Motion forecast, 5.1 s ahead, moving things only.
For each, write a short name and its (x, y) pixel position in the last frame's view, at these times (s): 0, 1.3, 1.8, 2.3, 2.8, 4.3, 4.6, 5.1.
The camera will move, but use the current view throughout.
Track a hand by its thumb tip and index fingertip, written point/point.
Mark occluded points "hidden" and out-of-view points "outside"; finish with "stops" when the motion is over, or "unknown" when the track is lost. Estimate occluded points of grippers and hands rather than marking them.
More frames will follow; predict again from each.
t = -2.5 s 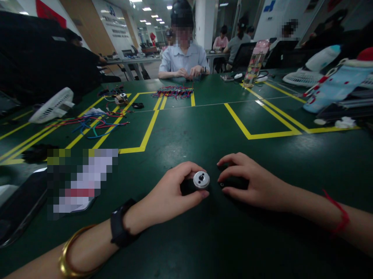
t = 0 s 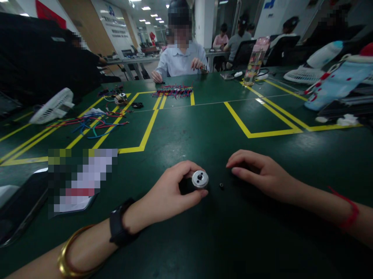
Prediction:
tiny dark metal gear: (221, 186) (200, 176) (201, 177) (201, 177) (201, 177) (221, 185) (204, 175) (201, 177)
left hand: (205, 191)/(205, 178) (204, 191)/(204, 179) (204, 192)/(206, 178) (206, 196)/(204, 168) (207, 193)/(202, 178) stops
right hand: (233, 172)/(227, 170) (204, 180)/(198, 179) (232, 152)/(230, 153) (229, 160)/(227, 162) (210, 179)/(205, 173) (227, 190)/(220, 185) (208, 176)/(203, 173) (225, 165)/(221, 163)

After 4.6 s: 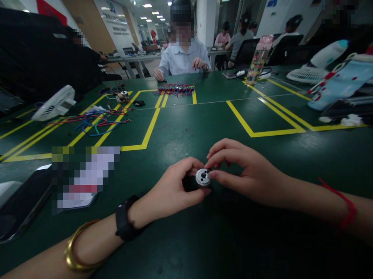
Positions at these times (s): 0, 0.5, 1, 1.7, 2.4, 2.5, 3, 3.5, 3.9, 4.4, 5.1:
tiny dark metal gear: (207, 173) (204, 174) (204, 174) (205, 167) (225, 184) (225, 184) (224, 184) (203, 173) stops
right hand: (212, 174)/(207, 171) (228, 163)/(224, 161) (233, 158)/(229, 157) (210, 170)/(208, 168) (241, 155)/(238, 154) (241, 154)/(239, 153) (230, 188)/(224, 182) (207, 175)/(203, 173) (215, 176)/(207, 169) (233, 158)/(231, 159) (210, 175)/(206, 170)

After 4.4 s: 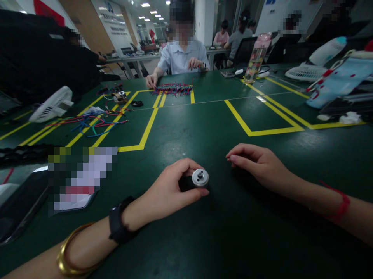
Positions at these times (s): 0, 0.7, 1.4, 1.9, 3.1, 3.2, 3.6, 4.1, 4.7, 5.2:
tiny dark metal gear: (200, 174) (202, 172) (201, 175) (201, 175) (201, 175) (201, 175) (201, 175) (199, 174) (221, 186) (221, 186)
right hand: (230, 158)/(228, 159) (207, 175)/(202, 170) (229, 178)/(225, 173) (236, 158)/(234, 158) (231, 152)/(228, 156) (231, 152)/(229, 157) (226, 161)/(224, 163) (204, 178)/(200, 175) (229, 175)/(226, 171) (230, 171)/(228, 169)

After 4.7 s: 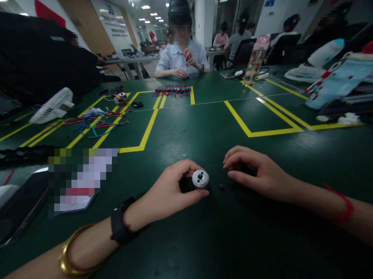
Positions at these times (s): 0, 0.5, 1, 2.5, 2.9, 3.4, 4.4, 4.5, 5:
tiny dark metal gear: (221, 187) (221, 187) (207, 169) (201, 174) (220, 181) (222, 186) (202, 174) stops
right hand: (229, 176)/(226, 171) (230, 172)/(229, 170) (212, 173)/(208, 169) (207, 179)/(201, 172) (225, 183)/(221, 181) (230, 172)/(227, 171) (209, 177)/(203, 174) (206, 179)/(200, 177) (231, 157)/(228, 160)

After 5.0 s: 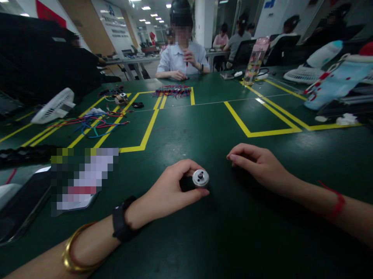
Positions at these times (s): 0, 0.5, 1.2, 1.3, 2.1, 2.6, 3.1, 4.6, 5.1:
tiny dark metal gear: (201, 175) (201, 175) (209, 167) (215, 176) (220, 185) (206, 169) (201, 175) (220, 184) (221, 184)
right hand: (230, 157)/(227, 160) (229, 160)/(228, 163) (216, 172)/(210, 169) (221, 179)/(216, 177) (232, 161)/(230, 161) (211, 172)/(208, 170) (218, 164)/(215, 163) (225, 188)/(220, 184) (233, 157)/(232, 159)

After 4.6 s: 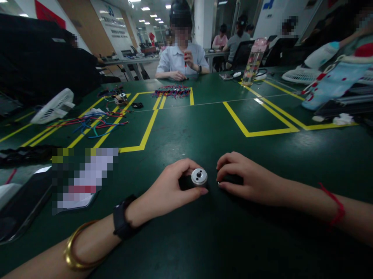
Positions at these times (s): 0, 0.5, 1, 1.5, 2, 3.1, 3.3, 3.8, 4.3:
tiny dark metal gear: (219, 183) (220, 183) (218, 182) (201, 172) (199, 175) (216, 175) (219, 182) stops
right hand: (223, 187)/(219, 183) (232, 156)/(231, 159) (222, 183)/(219, 181) (205, 174)/(202, 171) (230, 158)/(228, 161) (222, 178)/(218, 177) (225, 188)/(218, 182) (233, 158)/(232, 159) (224, 187)/(219, 180)

